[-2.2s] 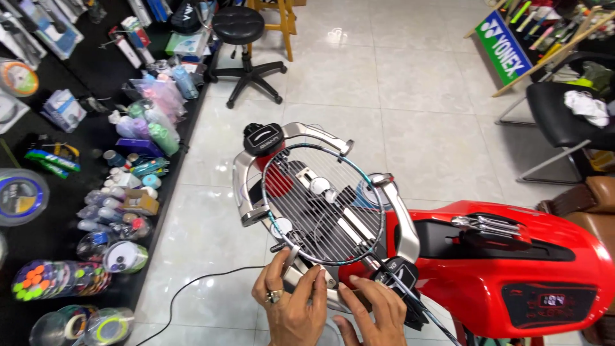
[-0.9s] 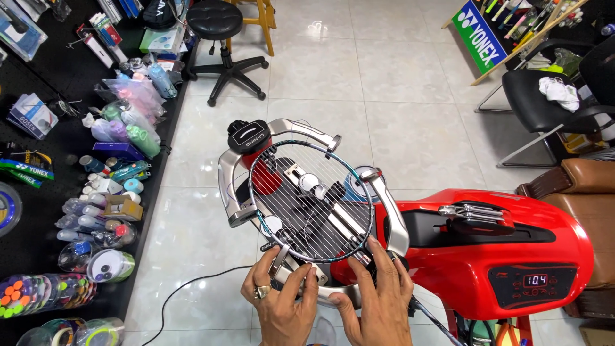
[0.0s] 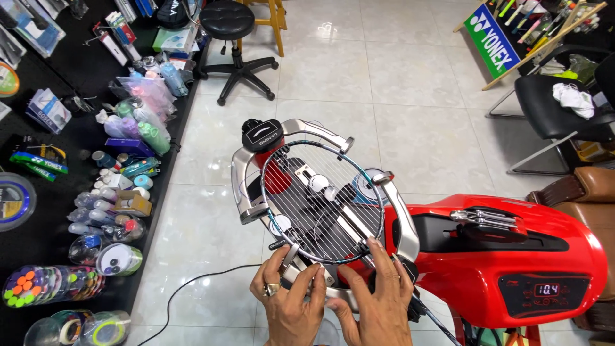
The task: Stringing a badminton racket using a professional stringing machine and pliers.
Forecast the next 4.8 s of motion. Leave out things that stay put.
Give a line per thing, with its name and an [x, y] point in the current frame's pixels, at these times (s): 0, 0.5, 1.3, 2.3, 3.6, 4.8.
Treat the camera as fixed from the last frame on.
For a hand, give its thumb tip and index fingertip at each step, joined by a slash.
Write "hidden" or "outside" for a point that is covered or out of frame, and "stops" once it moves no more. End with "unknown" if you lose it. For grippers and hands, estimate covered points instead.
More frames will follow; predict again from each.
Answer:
right hand: [331, 298]/[345, 267] [326, 296]/[337, 269] [330, 295]/[337, 269] [331, 295]/[338, 269] [331, 293]/[341, 266] [349, 282]/[342, 253]

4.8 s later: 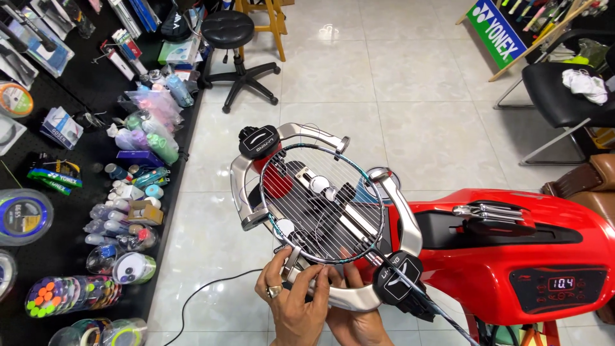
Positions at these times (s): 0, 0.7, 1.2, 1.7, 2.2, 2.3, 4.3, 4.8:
badminton racket: [322, 204] [322, 204] [322, 204] [322, 204] [322, 204] [322, 204] [312, 207] [308, 202]
silver-armed racket mounting turntable: [325, 215] [325, 215] [325, 215] [325, 215] [325, 215] [325, 215] [310, 212] [308, 210]
loose end of white racket string: [328, 268] [339, 270] [346, 271] [342, 272] [339, 273] [340, 272] hidden hidden
left hand: [324, 277]/[319, 270] [336, 284]/[330, 285] [346, 282]/[341, 284] [341, 283]/[336, 285] [342, 281]/[335, 287] [344, 281]/[336, 284] [350, 297]/[352, 294] [360, 296]/[354, 293]
right hand: [349, 283]/[342, 254] [354, 284]/[345, 253] [351, 288]/[338, 255] [347, 288]/[333, 256] [344, 285]/[329, 259] [344, 287]/[329, 260] [419, 332]/[421, 327] outside/[399, 336]

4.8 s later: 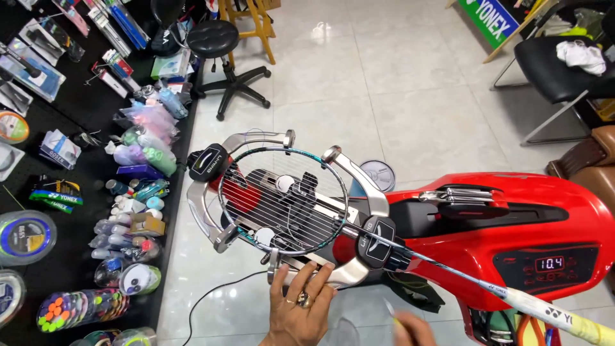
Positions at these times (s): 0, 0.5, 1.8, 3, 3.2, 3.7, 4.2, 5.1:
yellow-handled awl: [395, 319] [354, 277] [350, 274] [361, 266] [350, 271] [348, 275] [342, 271] hidden
left hand: [333, 289]/[327, 287] [321, 293]/[316, 291] [313, 295]/[310, 292] [315, 289]/[309, 286] [317, 291]/[309, 290] [314, 294]/[309, 291] [316, 295]/[308, 293] [320, 294]/[306, 298]
right hand: [389, 336]/[388, 325] [359, 286]/[357, 264] [357, 287]/[352, 262] [367, 285]/[365, 262] [356, 286]/[354, 262] [354, 287]/[351, 264] [352, 290]/[349, 258] [359, 304]/[360, 281]

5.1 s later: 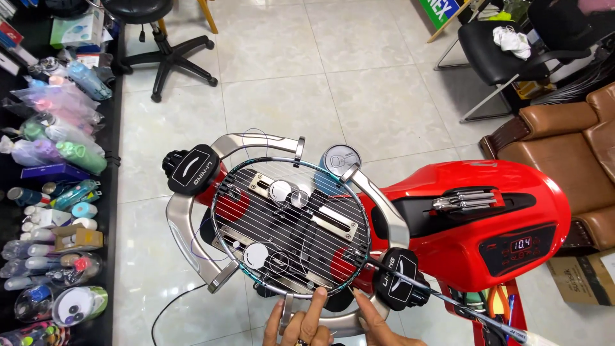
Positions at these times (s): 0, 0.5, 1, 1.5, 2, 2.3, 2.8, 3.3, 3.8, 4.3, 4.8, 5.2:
badminton racket: [290, 227] [290, 227] [290, 227] [298, 233] [304, 246] [313, 252] stops
silver-armed racket mounting turntable: [290, 233] [290, 233] [290, 233] [299, 240] [307, 254] [316, 261] stops
yellow-handled awl: hidden hidden hidden [367, 344] [332, 310] hidden hidden hidden hidden hidden hidden hidden
left hand: [331, 324]/[316, 331] [331, 320]/[318, 335] [330, 323]/[316, 330] [320, 342]/[310, 345] [339, 329]/[334, 332] [347, 332]/[339, 335] [341, 327]/[337, 336] [339, 323]/[336, 334] [337, 320]/[330, 328] [331, 318]/[328, 323] [332, 318]/[329, 326] [341, 325]/[329, 325]
right hand: [362, 321]/[361, 297] [372, 317]/[365, 296] [363, 319]/[358, 299] [368, 344]/[362, 325] [331, 308]/[314, 290] [341, 325]/[320, 287] [339, 331]/[316, 290] [336, 334]/[309, 297] [337, 335]/[313, 291] unknown

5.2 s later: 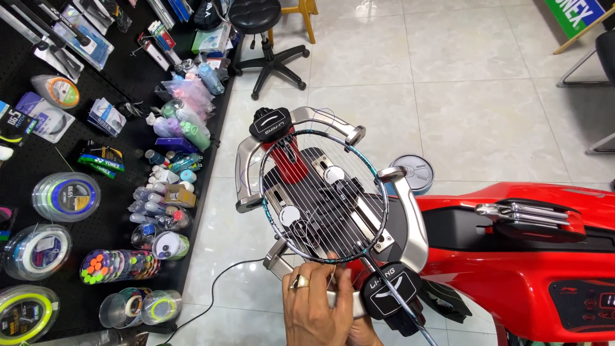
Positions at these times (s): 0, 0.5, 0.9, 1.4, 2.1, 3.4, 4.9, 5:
left hand: [345, 274]/[332, 268] [336, 273]/[330, 274] stops
right hand: [343, 284]/[333, 258] [337, 291]/[329, 258] [336, 300]/[329, 260] [333, 302]/[327, 260] [332, 299]/[325, 262] [330, 304]/[322, 264] [332, 295]/[322, 262] [332, 291]/[321, 261]

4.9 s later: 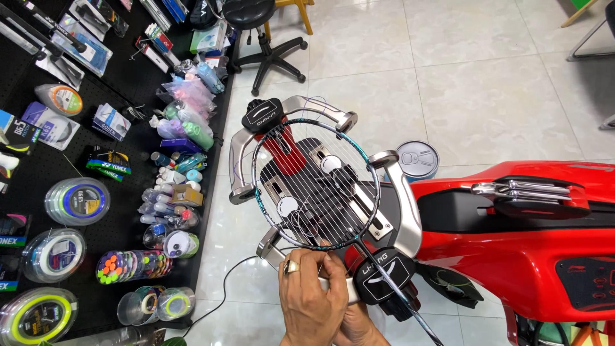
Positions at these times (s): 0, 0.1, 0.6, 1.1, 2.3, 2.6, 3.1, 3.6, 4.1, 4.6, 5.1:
yellow-handled awl: hidden hidden hidden hidden [337, 295] [338, 295] [341, 294] [344, 290] [373, 299] hidden hidden
loose end of white racket string: [326, 253] [325, 253] [326, 254] [324, 252] [334, 266] [334, 270] [341, 249] [340, 218] [357, 247] [322, 234] hidden
left hand: [326, 260]/[323, 259] [327, 260]/[323, 259] [329, 259]/[322, 255] [327, 260]/[324, 258] [321, 254]/[329, 241] [330, 252]/[336, 243] [334, 239]/[330, 226] [333, 184]/[333, 189] [344, 209]/[353, 208] [321, 212]/[327, 208] [318, 207]/[323, 206]
right hand: [329, 282]/[320, 250] [329, 278]/[319, 249] [330, 275]/[318, 251] [330, 277]/[321, 246] [339, 267]/[328, 239] [337, 269]/[329, 239] [345, 263]/[334, 236] [350, 259]/[341, 233] [362, 300]/[357, 281] outside [533, 344]/[538, 342]

